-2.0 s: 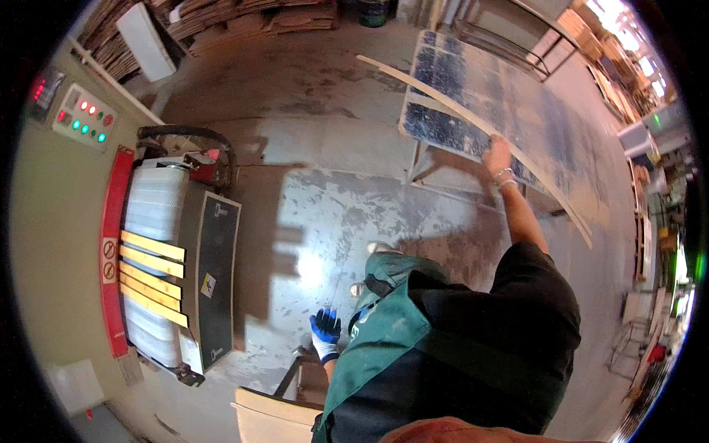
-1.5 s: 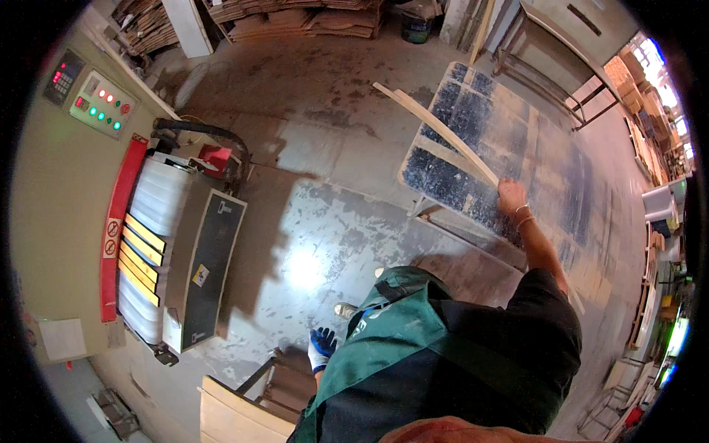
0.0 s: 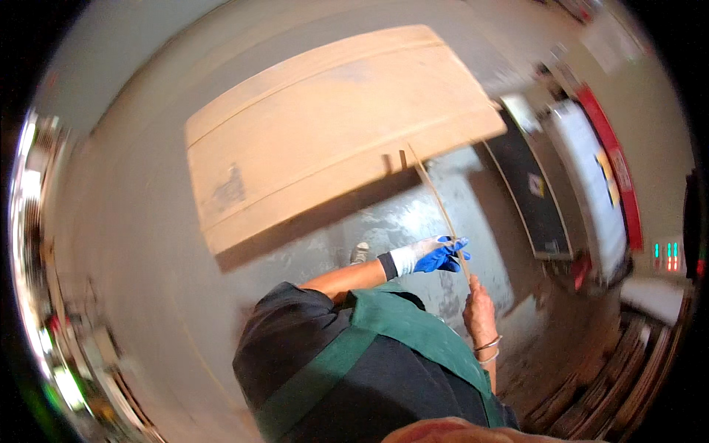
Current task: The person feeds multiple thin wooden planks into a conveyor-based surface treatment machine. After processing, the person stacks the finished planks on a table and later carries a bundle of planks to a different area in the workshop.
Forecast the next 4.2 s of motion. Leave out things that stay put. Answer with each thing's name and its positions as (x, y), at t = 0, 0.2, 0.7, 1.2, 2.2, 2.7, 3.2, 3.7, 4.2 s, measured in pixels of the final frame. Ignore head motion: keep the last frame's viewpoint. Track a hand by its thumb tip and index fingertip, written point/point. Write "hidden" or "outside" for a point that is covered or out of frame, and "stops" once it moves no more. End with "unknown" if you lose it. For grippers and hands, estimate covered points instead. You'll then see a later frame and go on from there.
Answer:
pair of long thin wooden strips: (473, 290) (434, 232) (310, 151) (311, 167) stops
left hand: (454, 244)/(464, 246) (379, 199)/(395, 200) (259, 175)/(269, 162) (299, 149)/(312, 137) (396, 101)/(441, 103) (450, 116)/(452, 100) (328, 101)/(369, 74) (352, 112)/(370, 81) (349, 99)/(384, 77)
right hand: (473, 299)/(472, 280) (436, 239)/(420, 223) (312, 156)/(300, 151) (338, 156)/(328, 167) (385, 154)/(367, 174) (401, 146)/(368, 161) (326, 136)/(332, 195) (320, 144)/(335, 219) (341, 147)/(329, 192)

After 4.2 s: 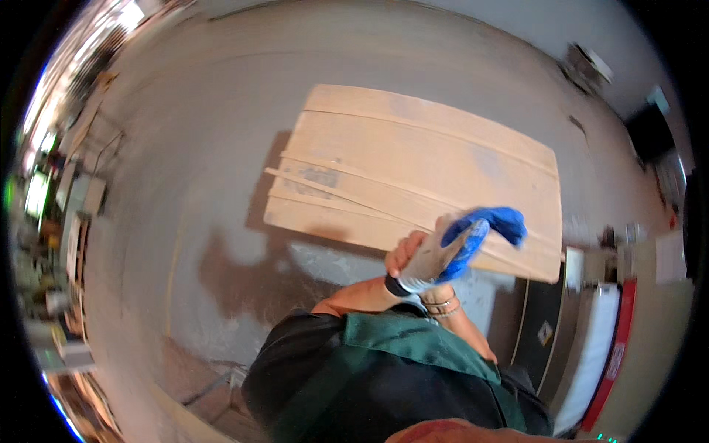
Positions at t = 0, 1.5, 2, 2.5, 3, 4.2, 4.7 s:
left hand: (478, 215)/(506, 213) (502, 236)/(507, 224) (483, 255)/(475, 257) (464, 265)/(459, 261) unknown
right hand: (441, 231)/(411, 257) (425, 273)/(428, 271) (402, 273)/(407, 270) (396, 279)/(397, 275) (390, 282)/(392, 276) (396, 291)/(397, 281) (395, 291)/(396, 282)

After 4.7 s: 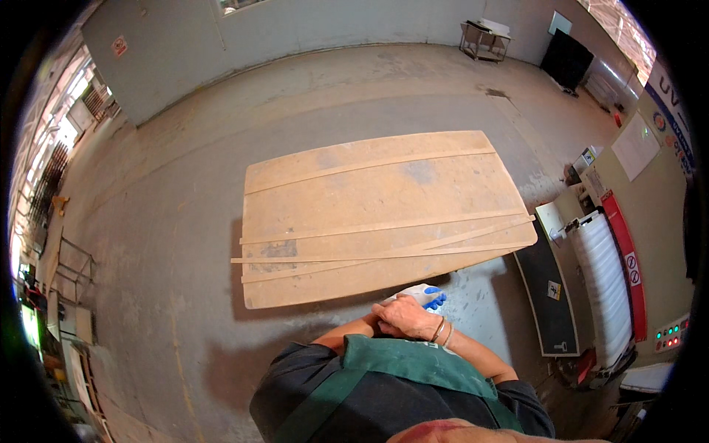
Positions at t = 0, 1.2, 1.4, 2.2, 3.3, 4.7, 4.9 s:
right hand: (385, 323)/(383, 314) (382, 323)/(381, 316) (381, 322)/(381, 317) (385, 324)/(386, 316) (413, 313)/(418, 311) (584, 206)/(591, 161) (604, 218)/(612, 184)

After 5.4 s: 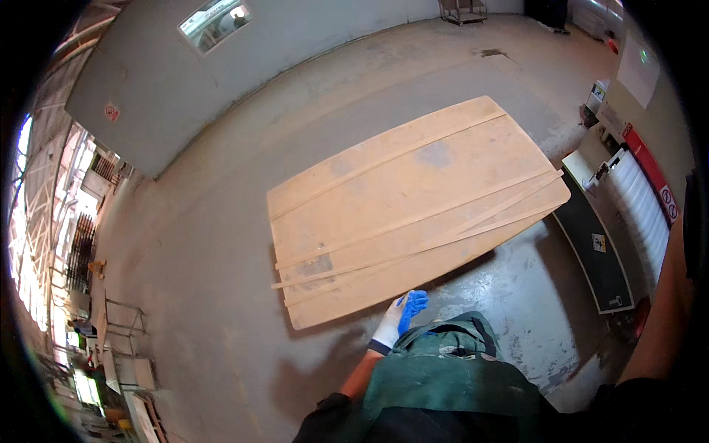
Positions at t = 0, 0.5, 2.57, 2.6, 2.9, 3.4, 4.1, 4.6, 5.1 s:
left hand: (409, 292)/(423, 294) (413, 301)/(426, 303) (407, 293)/(419, 295) (408, 292)/(420, 295) (403, 290)/(411, 293) (404, 289)/(406, 291) (400, 283)/(398, 290) stops
right hand: (658, 179)/(659, 149) (677, 198)/(677, 176) (545, 225)/(541, 214) (526, 237)/(524, 228) (474, 319)/(473, 311) (478, 319)/(477, 311) (508, 316)/(507, 312) (519, 318)/(517, 313) (524, 320)/(522, 315)

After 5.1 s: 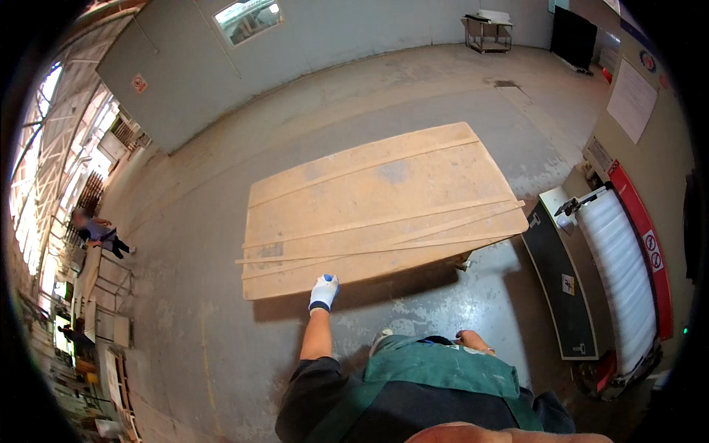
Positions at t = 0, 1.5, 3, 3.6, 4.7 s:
bundle of black slats: hidden (117, 258) (117, 258) (117, 258) (386, 151)
left hand: (336, 276)/(332, 282) (339, 276)/(338, 282) (265, 251)/(273, 244) (240, 192)/(249, 196) (400, 163)/(409, 172)
right hand: (455, 342)/(455, 337) (538, 411)/(526, 410) (432, 256)/(429, 254) (416, 228)/(414, 228) (409, 253)/(416, 253)

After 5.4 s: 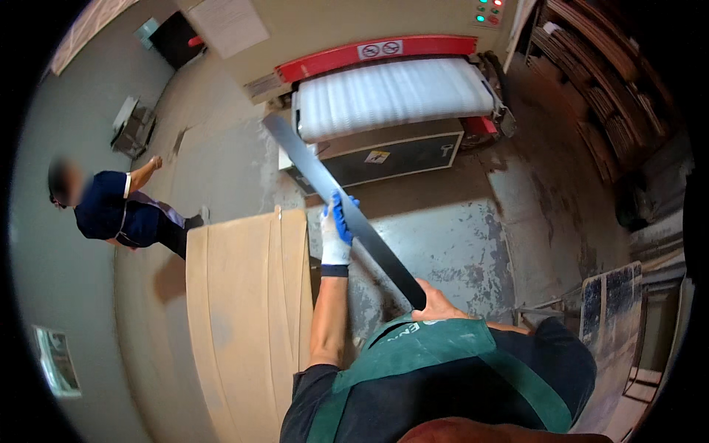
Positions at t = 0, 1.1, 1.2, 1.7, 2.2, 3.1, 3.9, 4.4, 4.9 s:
bundle of black slats: (349, 214) (428, 144) (424, 143) (413, 131) (409, 122) (398, 106) (383, 85) stops
left hand: (333, 194)/(344, 195) (420, 244)/(425, 244) (415, 240)/(420, 240) (395, 223)/(401, 224) (392, 195)/(405, 197) (375, 160)/(390, 162) (335, 238)/(347, 241) (335, 274)/(341, 275) (314, 335)/(324, 328)
right hand: (414, 311)/(411, 281) (428, 254)/(430, 251) (432, 250)/(433, 247) (438, 223)/(439, 218) (455, 182)/(447, 188) (460, 152)/(442, 159) (442, 245)/(435, 248) (444, 254)/(438, 258) (406, 258)/(404, 264)

